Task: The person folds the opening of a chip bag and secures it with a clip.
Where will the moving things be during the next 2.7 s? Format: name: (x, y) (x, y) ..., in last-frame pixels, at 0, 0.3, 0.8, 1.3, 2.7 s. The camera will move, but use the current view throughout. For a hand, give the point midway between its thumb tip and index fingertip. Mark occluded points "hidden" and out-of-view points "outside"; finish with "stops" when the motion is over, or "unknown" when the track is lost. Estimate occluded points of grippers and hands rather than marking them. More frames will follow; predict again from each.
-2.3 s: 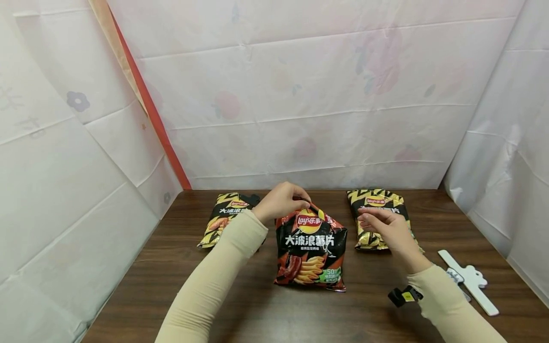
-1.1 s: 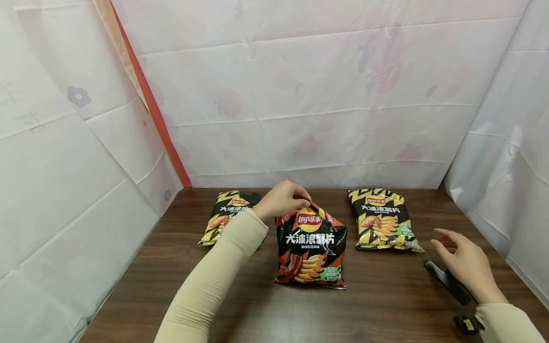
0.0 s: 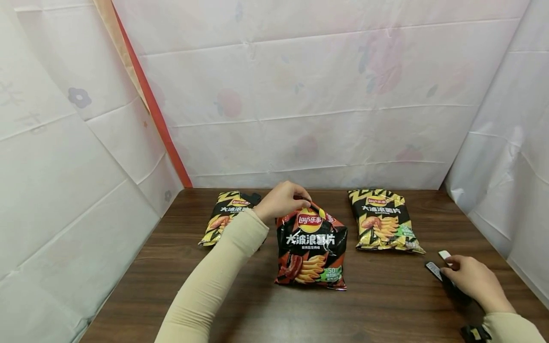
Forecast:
black bag clip: (451, 284) (451, 284) (451, 285) (449, 283) (397, 228)
right hand: (439, 266) (442, 272) (441, 271) (438, 266) (397, 222)

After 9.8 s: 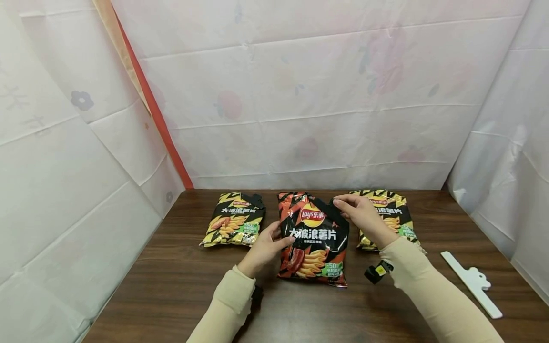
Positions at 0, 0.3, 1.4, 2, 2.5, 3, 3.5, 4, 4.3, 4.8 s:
red and black chip bag: (312, 239) (312, 239) (312, 238) (312, 238) (313, 238) (312, 236) (312, 234) (312, 229) (311, 226) (309, 222)
black bag clip: (329, 211) (329, 211) (329, 209) (329, 209) (329, 208) (328, 207) (327, 205) (326, 202) (325, 199) (322, 196)
left hand: (285, 229) (284, 229) (283, 229) (284, 229) (286, 227) (286, 226) (282, 221) (282, 220) stops
right hand: (326, 200) (325, 199) (338, 217) (331, 234) (329, 235) (328, 232) (328, 229) (328, 222) (327, 220) (326, 215)

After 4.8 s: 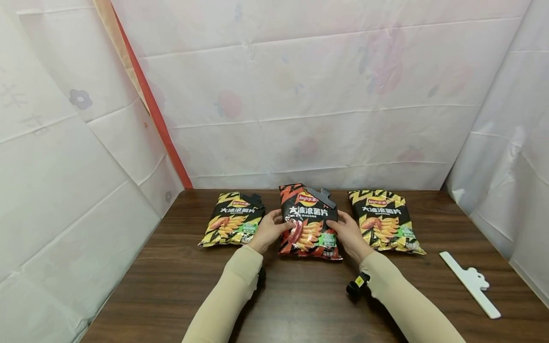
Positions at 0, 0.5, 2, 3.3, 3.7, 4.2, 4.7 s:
left hand: (281, 216) (281, 213) (278, 213) (287, 195) (310, 199) (337, 215) (348, 225)
right hand: (325, 215) (324, 212) (320, 212) (347, 199) (372, 195) (403, 198) (408, 208)

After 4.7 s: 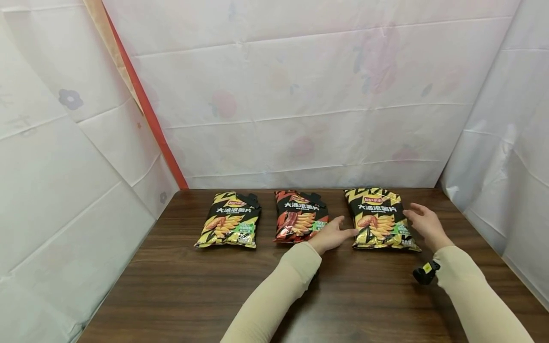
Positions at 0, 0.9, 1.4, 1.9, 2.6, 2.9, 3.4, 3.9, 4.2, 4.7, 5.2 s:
yellow and black chip bag: (379, 218) (378, 218) (380, 217) (382, 216) (380, 219) (377, 222) (373, 226) (367, 230) (361, 233) (351, 237) (339, 238)
left hand: (344, 223) (355, 230) (355, 232) (356, 234) (352, 235) (350, 233) (346, 233) (337, 234) (330, 233) (320, 235) (310, 237)

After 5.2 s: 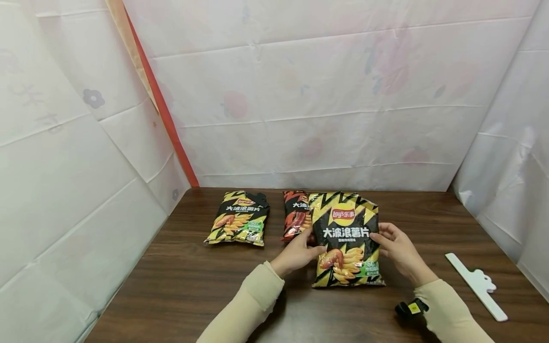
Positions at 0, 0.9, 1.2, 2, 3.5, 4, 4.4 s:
yellow and black chip bag: (346, 239) (331, 239) (325, 239) (318, 241) stops
left hand: (317, 237) (298, 235) (293, 234) (289, 236) (283, 232) (276, 209) (278, 193)
right hand: (365, 231) (351, 230) (345, 231) (343, 224) (340, 212) stops

